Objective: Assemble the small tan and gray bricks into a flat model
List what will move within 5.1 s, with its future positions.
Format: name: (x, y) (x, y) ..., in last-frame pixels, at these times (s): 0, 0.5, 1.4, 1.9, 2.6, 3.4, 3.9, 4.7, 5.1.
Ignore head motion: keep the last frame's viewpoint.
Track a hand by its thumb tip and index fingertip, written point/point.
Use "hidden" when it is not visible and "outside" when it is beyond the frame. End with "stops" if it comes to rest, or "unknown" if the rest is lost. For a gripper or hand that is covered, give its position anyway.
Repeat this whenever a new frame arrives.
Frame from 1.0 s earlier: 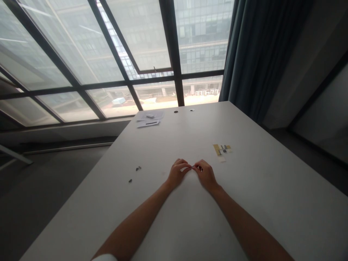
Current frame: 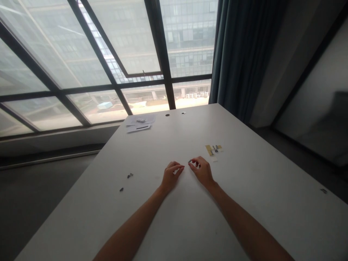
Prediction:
small gray brick: (189, 162) (222, 148) (218, 154) stops
left hand: (184, 168)/(185, 168) (181, 165)/(184, 167) (182, 166)/(185, 170) (182, 166)/(185, 170) (182, 166)/(184, 170) (182, 166)/(184, 170) (182, 166)/(185, 171) (187, 176)/(189, 177) (187, 179)/(190, 176)
right hand: (190, 163)/(191, 163) (223, 148)/(223, 147) (219, 155)/(220, 155) (219, 155)/(220, 155) (220, 156)/(219, 157) (220, 155)/(219, 155) (224, 153)/(222, 153) (193, 175)/(190, 176) (192, 176)/(189, 176)

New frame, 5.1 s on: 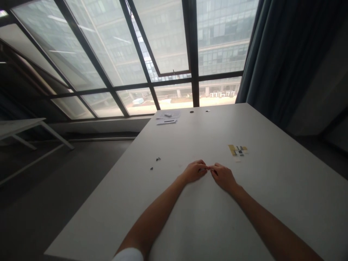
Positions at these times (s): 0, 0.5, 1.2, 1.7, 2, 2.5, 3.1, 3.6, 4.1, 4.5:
small gray brick: (157, 159) (157, 159) (157, 160) (184, 164) (199, 168) (201, 171) (201, 174) (202, 174) (202, 171) (205, 170)
left hand: (207, 171)/(210, 169) (200, 163)/(202, 162) (161, 161)/(159, 158) (183, 165)/(183, 164) (199, 169)/(200, 166) (201, 174)/(202, 170) (201, 177)/(202, 173) (201, 177)/(203, 173) (203, 173)/(203, 170) (207, 171)/(205, 169)

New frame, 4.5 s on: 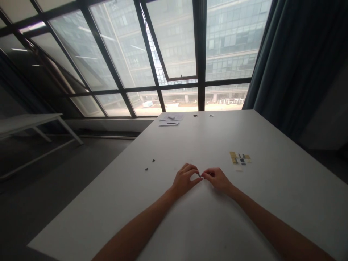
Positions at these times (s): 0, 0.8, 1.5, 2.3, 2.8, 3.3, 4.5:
small gray brick: (201, 176) (204, 169) stops
left hand: (202, 178)/(201, 175) (202, 170)/(203, 169) stops
right hand: (203, 174)/(202, 178) (206, 168)/(206, 172) stops

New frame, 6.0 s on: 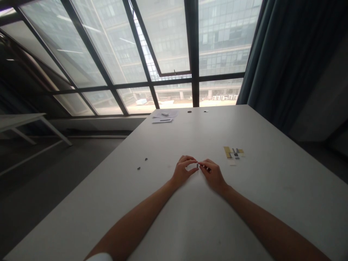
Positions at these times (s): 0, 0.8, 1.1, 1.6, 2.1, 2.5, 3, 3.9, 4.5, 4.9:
small gray brick: (198, 166) (198, 166) (198, 165) (198, 164) (219, 146) (242, 161) (239, 160) stops
left hand: (198, 168)/(198, 163) (198, 168)/(197, 166) (197, 167)/(197, 166) (197, 166)/(197, 165) (196, 163)/(195, 159) (197, 164)/(196, 161) (196, 163)/(195, 162) stops
right hand: (201, 166)/(197, 165) (200, 166)/(199, 167) (201, 165)/(200, 167) (201, 165)/(199, 166) (221, 147)/(220, 148) (245, 161)/(244, 162) (242, 162)/(242, 165) (241, 160)/(241, 163) stops

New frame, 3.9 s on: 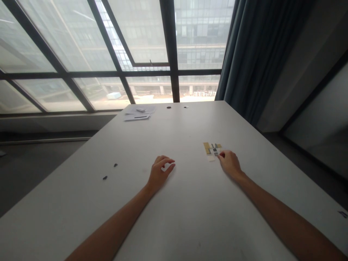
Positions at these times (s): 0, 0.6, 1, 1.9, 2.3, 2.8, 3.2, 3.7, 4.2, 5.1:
left hand: (174, 164)/(174, 163) (174, 164)/(175, 163) (172, 163)/(175, 163) (172, 162)/(175, 163) (174, 164)/(177, 162) (175, 170)/(179, 166) (176, 170)/(179, 168) (174, 169)/(178, 162) (125, 157)/(126, 153) (113, 170)/(117, 167)
right hand: (219, 156)/(220, 158) (219, 155)/(220, 158) (218, 154)/(221, 157) (222, 152)/(222, 157) (195, 160)/(194, 162) (180, 171)/(178, 171) (180, 171)/(179, 173) (181, 172)/(179, 173) stops

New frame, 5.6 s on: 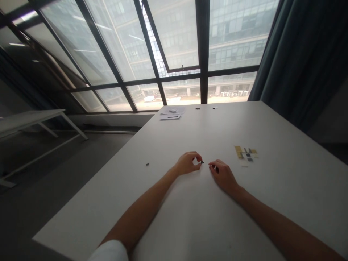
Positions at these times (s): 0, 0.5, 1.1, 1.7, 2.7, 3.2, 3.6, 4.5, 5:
small dark gray brick: (202, 162) (206, 167) stops
left hand: (198, 164)/(200, 162) (203, 169)/(204, 168) (204, 170)/(206, 167) (207, 171)/(205, 169) (207, 168)/(205, 168) stops

